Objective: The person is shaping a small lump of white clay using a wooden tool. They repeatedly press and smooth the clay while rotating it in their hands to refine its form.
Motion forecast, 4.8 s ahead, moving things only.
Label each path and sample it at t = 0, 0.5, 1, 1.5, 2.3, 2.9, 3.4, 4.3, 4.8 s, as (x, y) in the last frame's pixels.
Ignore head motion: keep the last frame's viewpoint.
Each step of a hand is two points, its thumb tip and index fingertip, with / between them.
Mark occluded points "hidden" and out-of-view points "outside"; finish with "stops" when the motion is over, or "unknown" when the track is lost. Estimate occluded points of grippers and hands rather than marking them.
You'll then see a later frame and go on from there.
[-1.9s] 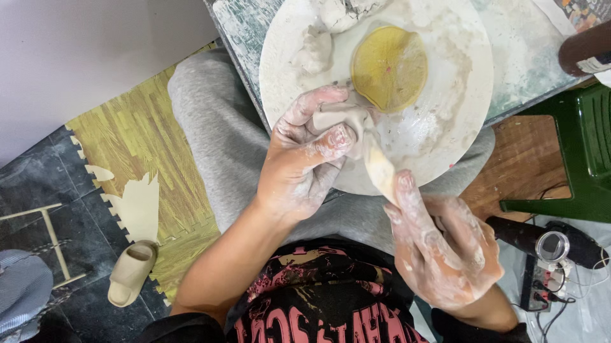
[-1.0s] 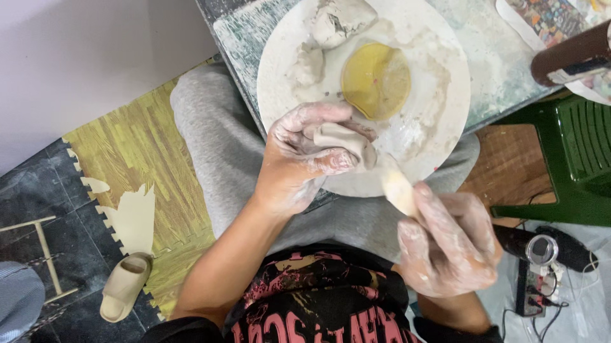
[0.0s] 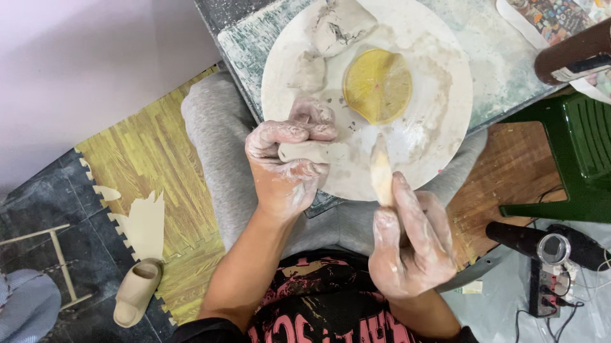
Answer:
small shaped piece of white clay: (313, 152) (312, 179) (344, 213) (362, 258) (347, 267) (353, 283) (329, 241) (319, 174) (327, 155)
wooden sculpting tool: (382, 176) (383, 199) (370, 212) (371, 233) (408, 273) (391, 221) (421, 228) (360, 169) (355, 191)
left hand: (305, 176)/(301, 144) (315, 194)/(312, 169) (331, 231)/(318, 231) (336, 257)/(327, 264) (366, 309)/(363, 314) (366, 329)/(361, 328) (333, 279)/(309, 240) (289, 167)/(317, 151) (304, 166)/(318, 144)
right hand: (381, 200)/(399, 172) (386, 222)/(405, 195) (383, 234)/(395, 207) (377, 248)/(378, 223) (451, 281)/(433, 252) (420, 232)/(410, 213) (443, 254)/(439, 220) (396, 194)/(394, 178) (392, 235)/(397, 218)

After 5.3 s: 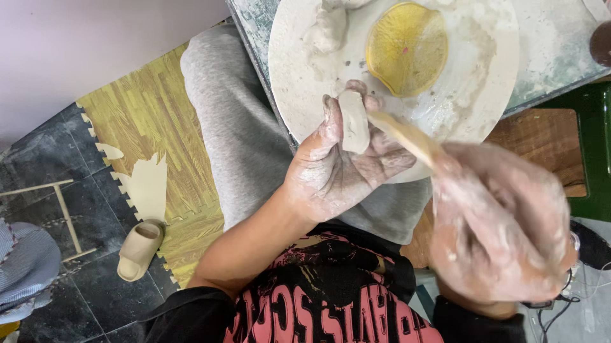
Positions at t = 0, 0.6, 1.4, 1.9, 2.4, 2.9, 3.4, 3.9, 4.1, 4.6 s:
small shaped piece of white clay: (353, 121) (345, 103) (335, 114) (346, 126) (350, 133) (359, 149) (348, 115) (320, 105) (322, 105) (341, 116)
wooden sculpting tool: (411, 139) (367, 178) (399, 121) (380, 121) (401, 124) (375, 136) (412, 162) (420, 55) (423, 66) (461, 117)
left hand: (324, 115)/(354, 111) (321, 108)/(349, 91) (328, 111)/(339, 92) (334, 116)/(353, 86) (329, 120)/(362, 103) (337, 131)/(367, 115) (328, 114)/(345, 92) (309, 97)/(328, 76) (310, 90)/(335, 72) (346, 147)/(356, 90)
right hand: (427, 185)/(443, 176) (413, 197)/(409, 189) (427, 139)/(434, 124) (416, 146)/(416, 133) (430, 142)/(438, 122) (405, 168)/(411, 160) (431, 172)/(442, 155) (449, 127)/(437, 78) (450, 142)/(437, 89) (489, 136)/(489, 117)

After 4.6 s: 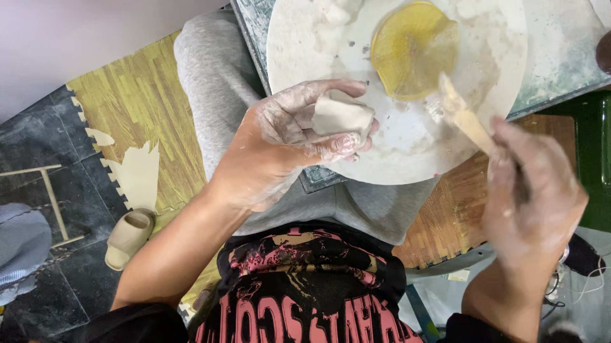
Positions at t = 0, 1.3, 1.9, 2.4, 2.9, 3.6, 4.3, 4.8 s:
small shaped piece of white clay: (342, 116) (349, 183) (346, 151) (343, 154) (344, 152) (349, 162) (353, 160) (351, 168)
wooden sculpting tool: (468, 121) (386, 206) (428, 186) (391, 184) (387, 185) (391, 166) (386, 180) (388, 180)
left hand: (346, 150)/(359, 88) (359, 203)/(354, 172) (351, 174)/(346, 121) (341, 162)/(358, 117) (343, 128)/(369, 132) (345, 139)/(369, 130) (341, 145)/(368, 133) (344, 146)/(371, 141)
right hand: (495, 143)/(497, 123) (386, 224)/(407, 200) (428, 206)/(442, 184) (411, 188)/(429, 166) (423, 187)/(436, 176) (428, 170)/(444, 157) (416, 188)/(434, 172) (424, 190)/(439, 171)

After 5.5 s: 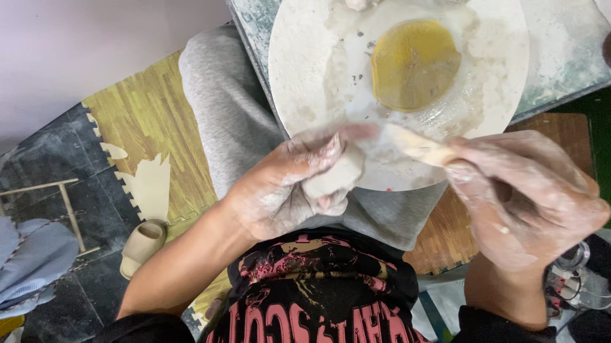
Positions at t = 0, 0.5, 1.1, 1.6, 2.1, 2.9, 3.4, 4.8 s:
small shaped piece of white clay: (338, 172) (366, 159) (365, 165) (364, 144) (369, 154) (359, 147) (350, 156) (345, 176)
wooden sculpting tool: (423, 149) (444, 159) (437, 138) (402, 149) (381, 152) (377, 182) (403, 184) (392, 188)
left hand: (327, 153)/(362, 139) (339, 134)/(387, 147) (336, 144)/(376, 133) (333, 128)/(378, 121) (364, 187)/(379, 144) (356, 189)/(367, 130) (361, 190)/(369, 134) (351, 179)/(359, 143)
right hand: (448, 158)/(465, 144) (460, 176)/(480, 156) (452, 155)/(472, 138) (421, 173)/(436, 156) (400, 170)/(415, 158) (402, 191)/(417, 177) (436, 215)/(449, 187) (420, 212)/(431, 199)

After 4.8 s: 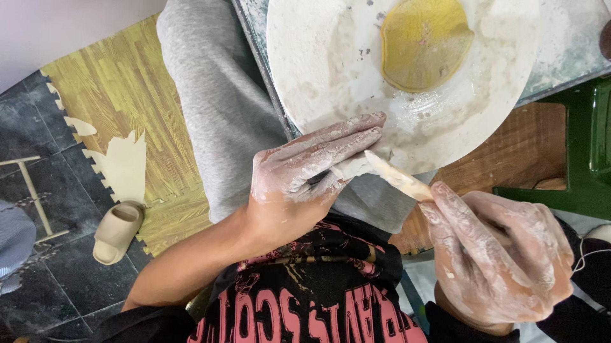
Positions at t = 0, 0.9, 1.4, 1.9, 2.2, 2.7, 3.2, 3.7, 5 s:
small shaped piece of white clay: (357, 166) (348, 163) (349, 162) (347, 159) (336, 158) (337, 161) (350, 156) (343, 153) (360, 155)
wooden sculpting tool: (403, 180) (405, 179) (418, 172) (380, 187) (400, 165) (398, 168) (412, 152) (395, 159) (377, 187)
left hand: (362, 170)/(376, 131) (355, 166)/(362, 129) (353, 167)/(362, 128) (347, 169)/(357, 123) (352, 166)/(352, 122) (355, 173)/(355, 129) (349, 167)/(352, 125) (345, 161)/(344, 123) (350, 174)/(357, 131)
right hand: (430, 206)/(447, 193) (431, 204)/(450, 186) (432, 201)/(454, 184) (404, 203)/(424, 191) (419, 195)/(435, 180) (415, 195)/(437, 183) (432, 179)/(446, 168) (417, 188)/(435, 173) (399, 200)/(421, 178)

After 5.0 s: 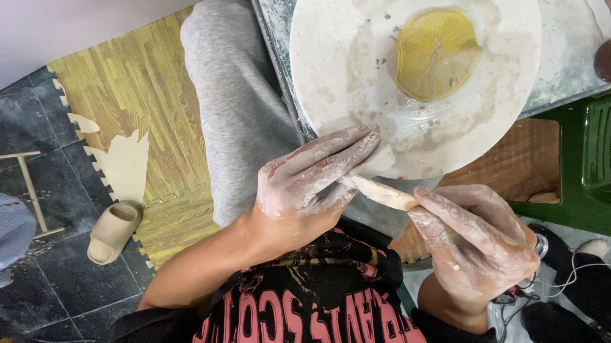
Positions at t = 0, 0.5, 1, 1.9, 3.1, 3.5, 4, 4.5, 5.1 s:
small shaped piece of white clay: (372, 163) (368, 168) (359, 162) (367, 180) (350, 170) (369, 145) (369, 157) (348, 124) (364, 129)
wooden sculpting tool: (387, 194) (431, 171) (390, 193) (422, 199) (439, 181) (393, 175) (431, 144) (448, 124) (443, 136)
left hand: (360, 181)/(372, 139) (365, 175)/(370, 144) (356, 177)/(360, 133) (362, 176)/(379, 159) (362, 192)/(370, 149) (311, 135)/(371, 148) (341, 155)/(373, 150) (335, 120)/(358, 82) (357, 145)/(387, 102)
right hand: (407, 208)/(431, 187) (451, 198)/(467, 184) (414, 221)/(424, 206) (442, 220)/(460, 212) (458, 204)/(478, 192) (417, 194)/(442, 184) (451, 177)/(470, 158) (458, 150)/(478, 140) (456, 162)/(482, 146)

